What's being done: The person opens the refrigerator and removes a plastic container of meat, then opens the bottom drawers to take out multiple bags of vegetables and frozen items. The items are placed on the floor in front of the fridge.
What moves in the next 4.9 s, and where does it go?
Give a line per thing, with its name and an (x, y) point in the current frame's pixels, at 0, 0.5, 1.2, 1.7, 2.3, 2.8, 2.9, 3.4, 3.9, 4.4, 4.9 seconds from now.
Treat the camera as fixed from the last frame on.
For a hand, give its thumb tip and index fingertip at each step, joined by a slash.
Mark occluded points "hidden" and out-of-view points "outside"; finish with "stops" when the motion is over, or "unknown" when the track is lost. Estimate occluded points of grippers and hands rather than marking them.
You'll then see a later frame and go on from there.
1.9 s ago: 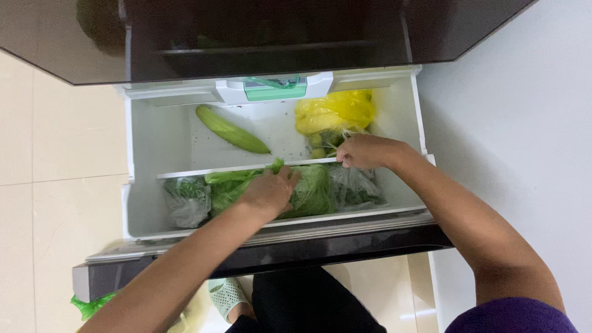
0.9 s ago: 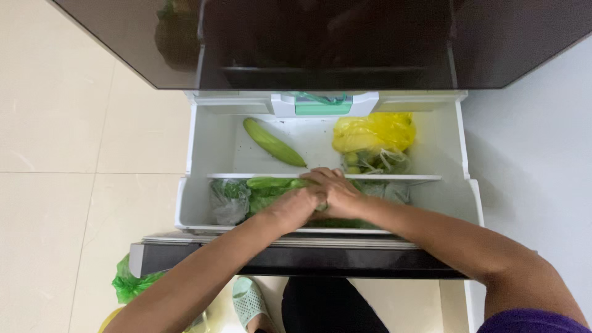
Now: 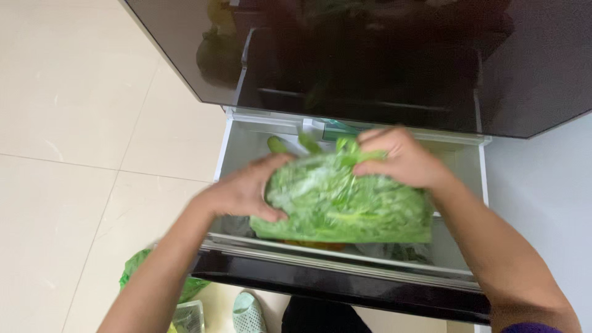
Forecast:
green bag of leafy greens: (340, 196) (306, 170) (289, 166) stops
clear bag of herbs: (393, 252) (393, 252) (393, 252) (366, 208) (376, 216) (368, 183) (366, 187) (354, 183) (309, 151) (100, 316) outside
left hand: (284, 224)/(301, 159) (266, 178)/(278, 147) (301, 188)/(300, 153) (297, 193)/(289, 164) (298, 191)/(289, 161) (303, 198)/(296, 160) (302, 199)/(298, 162) (336, 200)/(336, 174) (292, 168)/(300, 157) (134, 295)/(129, 291) outside
right hand: (350, 171)/(360, 173) (319, 155)/(336, 160) (294, 176)/(300, 160) (372, 238)/(373, 237) (398, 236)/(400, 237) (383, 196)/(375, 189) (382, 198)/(373, 191) (372, 194)/(359, 185) (359, 239)/(355, 240) (322, 241)/(310, 232) (325, 244)/(320, 241)

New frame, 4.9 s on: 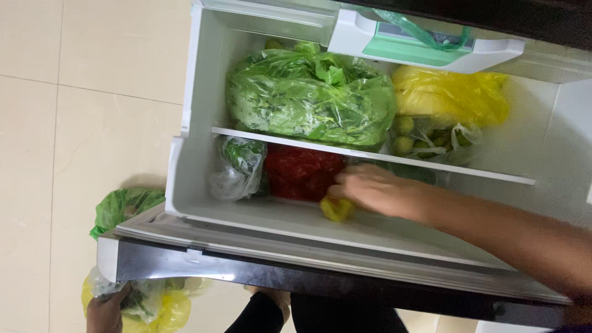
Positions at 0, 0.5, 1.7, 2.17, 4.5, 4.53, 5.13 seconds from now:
vegetable drawer with dark front: (372, 185) (372, 185) (427, 187) (494, 46) (401, 53) (401, 53) (534, 2)
clear bag of herbs: (130, 292) (110, 287) stops
small yellow bag of tomatoes: (339, 203) (312, 247) (203, 297) (107, 293) (156, 236) (151, 233) (175, 228)
left hand: (130, 280)/(122, 269) (83, 278)/(24, 258) (225, 279)/(202, 250) (115, 290)/(17, 260) (143, 263)/(121, 252) (143, 260)/(121, 250) (205, 200)/(164, 148)
right hand: (343, 198)/(335, 191) (304, 246)/(305, 215) (355, 296)/(365, 279) (418, 125)/(408, 112) unknown

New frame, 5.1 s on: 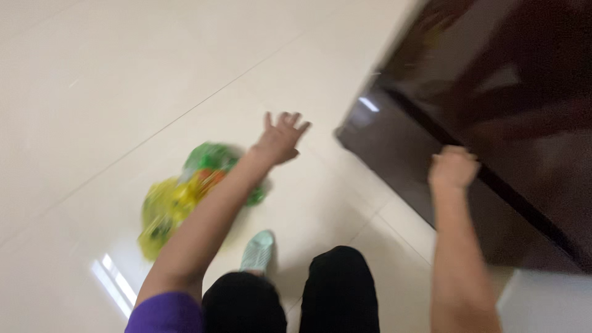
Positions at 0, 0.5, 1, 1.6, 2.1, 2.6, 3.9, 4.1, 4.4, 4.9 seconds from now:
vegetable drawer with dark front: (453, 185) (490, 233) (483, 258) (485, 252) (514, 250) stops
clear sliding tray with green latch: (441, 173) (441, 173) (540, 214) (531, 202) (547, 200) stops
yellow bag of white radishes: (579, 245) (579, 245) (579, 245) (579, 245) (483, 258) (562, 259) (502, 268) (493, 264) (491, 264) (487, 274)
left hand: (293, 155)/(305, 124) (458, 206)/(471, 187) (448, 279)/(443, 257) (446, 286)/(449, 259) (440, 259)/(457, 249) (470, 261)/(482, 240) (465, 269)/(470, 249) (456, 265)/(478, 250) (454, 261)/(479, 248) (446, 259)/(470, 248)
right hand: (438, 157)/(457, 156) (422, 222)/(430, 226) (493, 272)/(513, 259) (508, 246)/(525, 246) (460, 281)/(482, 273) (477, 259)/(475, 254) (449, 285)/(454, 291) (437, 264)/(440, 267) (422, 246)/(424, 246) (437, 263)/(441, 261)

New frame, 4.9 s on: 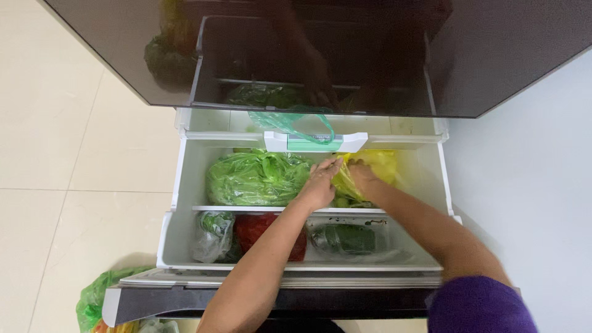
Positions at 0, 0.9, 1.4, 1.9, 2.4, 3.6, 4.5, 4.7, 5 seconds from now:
vegetable drawer with dark front: (313, 229) (313, 229) (312, 175) (271, 95) (232, 107) stops
small yellow bag of tomatoes: (116, 327) (116, 327) (116, 327) (116, 327) (116, 327) (73, 332) (102, 295) stops
yellow bag of white radishes: (366, 170) (367, 210) (367, 210) hidden hidden hidden hidden hidden hidden
white daikon radish: hidden (302, 170) (133, 256) outside outside outside outside outside outside
left hand: (330, 189)/(340, 160) (317, 228)/(296, 167) (144, 304)/(135, 252) outside outside outside outside outside outside
right hand: (345, 170)/(347, 163) (362, 312)/(356, 304) (303, 244)/(295, 241) (274, 138)/(278, 132) (174, 208)/(171, 194) outside outside outside outside

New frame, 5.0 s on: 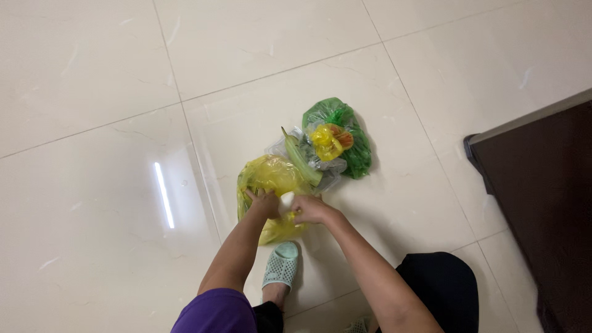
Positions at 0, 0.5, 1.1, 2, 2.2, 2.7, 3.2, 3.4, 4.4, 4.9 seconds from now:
white daikon radish: (286, 202) (281, 187) stops
large yellow bag of vegetables: (273, 196) (250, 194) (251, 187) (255, 189) (254, 192) (301, 193) stops
pale green gourd with stem: (302, 159) (286, 154) (275, 135) (257, 183) (268, 186) (303, 194) (356, 206) stops
left hand: (280, 221)/(273, 202) (261, 190)/(250, 185) (246, 212)/(245, 199) (244, 204)/(240, 186) (262, 204)/(256, 188) (417, 207)/(418, 192) outside outside unknown
right hand: (295, 225)/(295, 211) (282, 162)/(279, 151) (269, 148)/(284, 123) (252, 192)/(263, 181) (284, 217)/(282, 204) (442, 238)/(452, 212) (522, 313)/(543, 308) outside unknown

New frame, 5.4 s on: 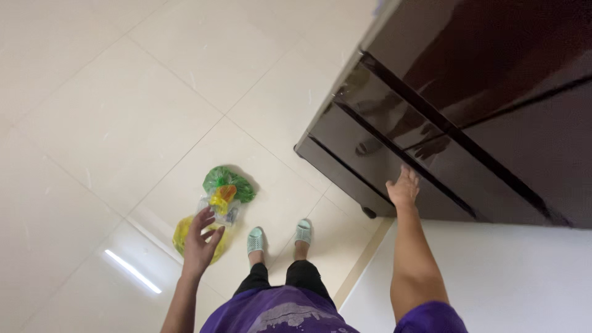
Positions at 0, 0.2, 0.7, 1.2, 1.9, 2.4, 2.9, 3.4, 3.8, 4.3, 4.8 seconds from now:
freezer drawer with dark front: (379, 162) (387, 156) (390, 166) (375, 189) (379, 190) (384, 188) (395, 178) stops
clear freezer tray: hidden hidden hidden (405, 149) (393, 159) (405, 155) (414, 143) stops
white plastic bag of frozen food: hidden hidden hidden hidden hidden (373, 176) (373, 176) (375, 174) (394, 164) (425, 148) (425, 148)
clear-wrapped frozen item: hidden hidden hidden hidden hidden hidden (451, 142) (451, 142) (451, 142) (433, 161) (435, 164)
left hand: (225, 226)/(211, 204) (271, 202)/(263, 179) (349, 182)/(364, 156) (355, 191)/(362, 166) (361, 191)/(354, 177) (366, 186)/(362, 177) (375, 178)/(372, 164) (377, 172)/(375, 160) (374, 171)/(371, 162) (378, 169)/(376, 158) (371, 170)/(369, 160)
right hand: (387, 179)/(403, 160) (388, 174)/(406, 152) (374, 190)/(392, 175) (361, 216)/(372, 205) (384, 186)/(379, 186) (403, 173)/(399, 172) (388, 179)/(393, 173) (368, 193)/(366, 191) (378, 196)/(378, 189) (401, 188)/(404, 177) (387, 205)/(389, 197)

